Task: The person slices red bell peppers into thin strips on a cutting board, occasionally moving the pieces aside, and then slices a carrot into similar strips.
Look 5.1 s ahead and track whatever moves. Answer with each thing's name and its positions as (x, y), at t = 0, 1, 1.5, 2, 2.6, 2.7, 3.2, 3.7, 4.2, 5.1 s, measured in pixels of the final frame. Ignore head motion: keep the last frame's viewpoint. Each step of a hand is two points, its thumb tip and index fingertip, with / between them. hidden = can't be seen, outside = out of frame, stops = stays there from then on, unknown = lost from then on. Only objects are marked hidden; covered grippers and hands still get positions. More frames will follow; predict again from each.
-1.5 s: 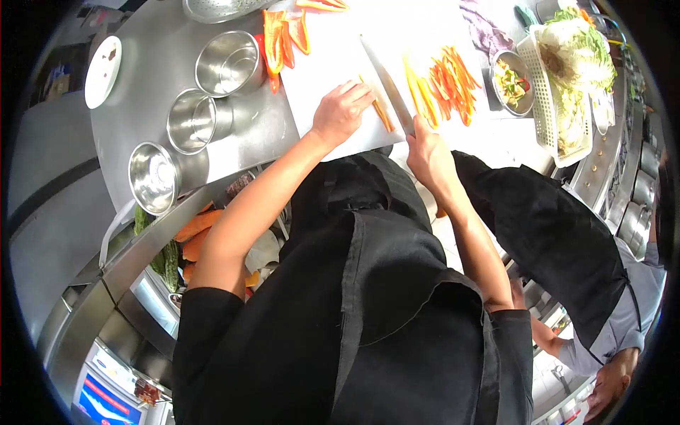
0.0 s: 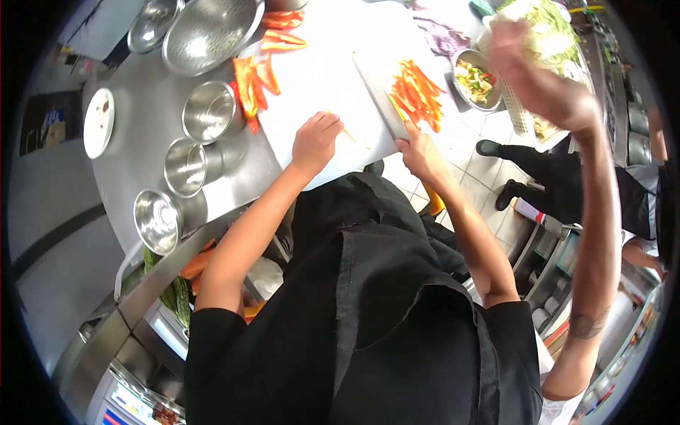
large kitchen knife with wooden handle: (382, 104) (406, 108) (414, 114) (391, 99) (376, 114) (373, 115) (387, 84) (390, 100) (387, 101) (371, 91)
red bell pepper wedge: (283, 41) (283, 41) (292, 37) (356, 100) (354, 101) (353, 101) (348, 84) (384, 109) (383, 109) (378, 114)
left hand: (333, 133)/(339, 128) (420, 113)/(417, 106) (284, 46)/(288, 40) (338, 107)/(349, 103) (335, 105)/(346, 100) (334, 106)/(344, 103) (327, 81)/(333, 75) (367, 110)/(376, 107) (364, 110)/(371, 108) (363, 105)/(365, 108)
right hand: (400, 141)/(404, 123) (442, 147)/(446, 132) (440, 150)/(441, 140) (426, 148)/(428, 136) (414, 152)/(418, 142) (407, 152)/(411, 142) (414, 130)/(418, 117) (423, 141)/(422, 130) (417, 145)/(416, 134) (397, 133)/(401, 124)

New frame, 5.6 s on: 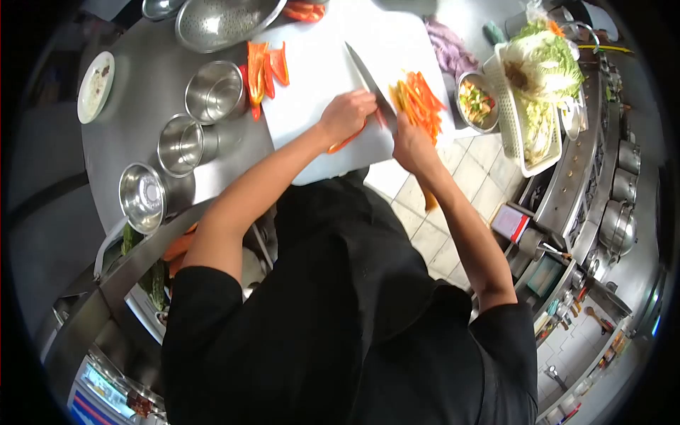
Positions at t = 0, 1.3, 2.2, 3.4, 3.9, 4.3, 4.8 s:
large kitchen knife with wooden handle: (377, 93) (391, 108) (376, 100) (373, 105) (377, 105) (382, 132) (384, 119)
slim red bell pepper half-wedge: (342, 142) (381, 127) (379, 127) (379, 131) (380, 133) (379, 137) (371, 142)
left hand: (368, 108)/(369, 110) (370, 127)/(379, 125) (365, 130)/(376, 123) (365, 132)/(373, 128) (364, 125)/(374, 121) (362, 128)/(370, 124) (361, 132)/(363, 133)
right hand: (395, 134)/(400, 124) (415, 152)/(419, 142) (401, 144)/(402, 135) (393, 150)/(398, 140) (396, 136)/(400, 128) (404, 177)/(407, 167) (401, 156)/(399, 138)

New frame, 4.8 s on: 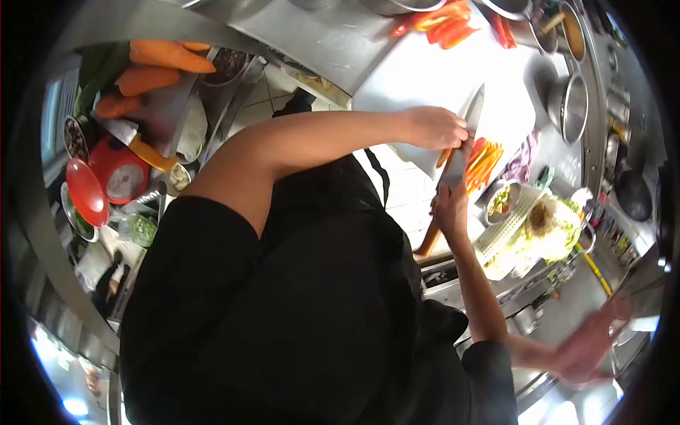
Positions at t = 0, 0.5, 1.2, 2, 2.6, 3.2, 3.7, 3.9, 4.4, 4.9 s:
large kitchen knife with wooden handle: (461, 152) (462, 152) (458, 139) (479, 162) (471, 148) (463, 155) (458, 141) (469, 144) (457, 154) (457, 139)
slim red bell pepper half-wedge: (443, 157) (453, 157) (459, 147) hidden hidden hidden hidden hidden hidden hidden
short red bell pepper piece: (457, 35) (457, 35) (457, 35) (478, 51) (454, 156) (452, 155) (451, 154) stops
left hand: (447, 144)/(445, 145) (451, 144)/(451, 147) (453, 141)/(457, 144) (475, 51)/(473, 42) (445, 149)/(450, 155) (444, 145)/(448, 150) (443, 144)/(449, 150) (448, 146)/(447, 149) (445, 142)/(446, 147) (441, 140)/(442, 144)
right hand: (444, 186)/(453, 172) (444, 199)/(458, 188) (433, 186)/(445, 182) (453, 196)/(463, 187) (454, 192)/(463, 185) (445, 209)/(453, 197) (435, 190)/(444, 185) (453, 186)/(462, 181) (437, 200)/(446, 195) (432, 188)/(442, 183)

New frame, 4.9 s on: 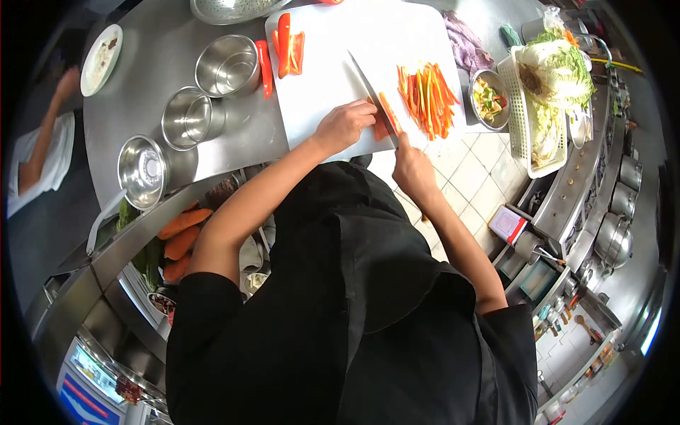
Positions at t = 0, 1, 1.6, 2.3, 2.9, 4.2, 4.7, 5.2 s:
large kitchen knife with wooden handle: (379, 104) (379, 110) (372, 96) (415, 96) (416, 105) (401, 107) (401, 103) (399, 115)
wide red bell pepper piece: (294, 53) (294, 53) (294, 53) (294, 53) (288, 53) (392, 111) stops
long orange-red pepper piece: (284, 45) (284, 45) (284, 45) (284, 45) (279, 37) (318, 45) stops
left hand: (364, 121)/(370, 122) (367, 124)/(370, 122) (365, 126)/(373, 124) (431, 118)/(441, 104) (296, 42)/(287, 41) (373, 117)/(385, 117) stops
right hand: (401, 157)/(405, 145) (396, 158)/(401, 143) (390, 142)/(396, 130) (439, 146)/(445, 133) (432, 153)/(436, 137) (429, 160)/(429, 151) (427, 152)/(428, 137) (420, 166)/(423, 153)

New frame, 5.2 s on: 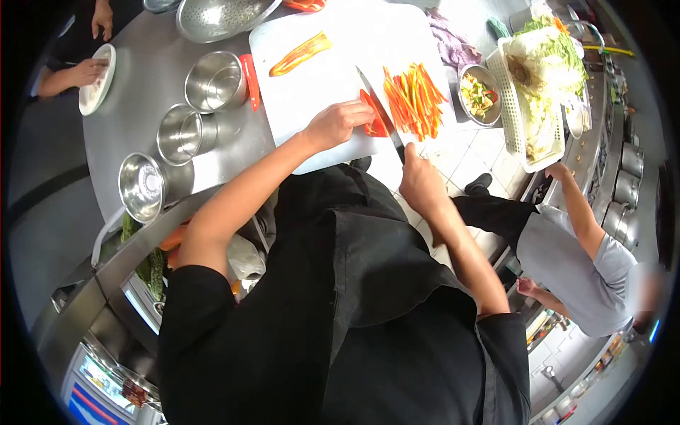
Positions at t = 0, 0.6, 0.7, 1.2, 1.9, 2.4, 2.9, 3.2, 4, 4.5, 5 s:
large kitchen knife with wooden handle: (385, 118) (373, 96) (375, 98) (377, 117) (373, 115) (362, 96) (365, 101) (357, 92) (355, 103) (358, 119) (356, 111)
wide red bell pepper piece: (374, 116) (364, 117) (364, 116) (363, 115) (362, 116) (361, 117) (358, 118) (355, 119) (354, 123) stops
left hand: (357, 119)/(365, 123) (355, 122)/(360, 125) (354, 120)/(358, 123) (352, 118)/(359, 122) (351, 120)/(353, 123) (346, 120)/(354, 121) (344, 119)/(351, 121) stops
right hand: (409, 168)/(410, 154) (390, 138)/(394, 127) (399, 141)/(402, 127) (394, 167)/(399, 155) (391, 165)/(396, 152) (378, 149)/(382, 138) (384, 149)/(388, 135) (373, 147)/(377, 130) (369, 163)/(373, 150) (374, 179)/(378, 160) (371, 170)/(374, 150)

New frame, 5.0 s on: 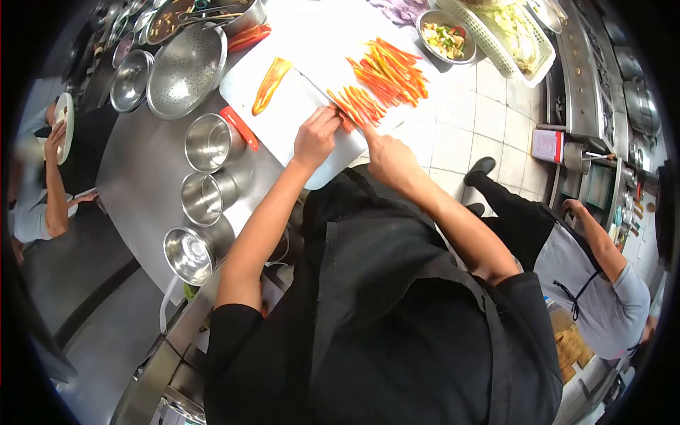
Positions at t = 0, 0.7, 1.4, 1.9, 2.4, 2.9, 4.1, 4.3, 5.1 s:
large kitchen knife with wooden handle: (338, 108) (339, 113) (384, 66) (375, 99) (347, 104) (340, 112) (357, 117) (394, 87) (327, 107)
long orange-red pepper piece: (271, 85) (271, 85) (271, 85) (267, 76) (331, 119) (316, 125) (294, 123) (290, 148) (290, 148)
left hand: (331, 126)/(338, 121) (332, 125)/(338, 120) (398, 98)/(402, 84) (272, 77)/(274, 75) (326, 129)/(331, 121) (314, 136)/(319, 130) (299, 126)/(295, 106) (317, 93)/(312, 80) outside
right hand: (378, 155)/(372, 135) (375, 155)/(372, 138) (427, 103)/(429, 86) (426, 134)/(421, 120) (402, 136)/(396, 120) (399, 142)/(399, 132) (401, 143)/(392, 131) (429, 130)/(420, 118) (396, 117)/(374, 96)

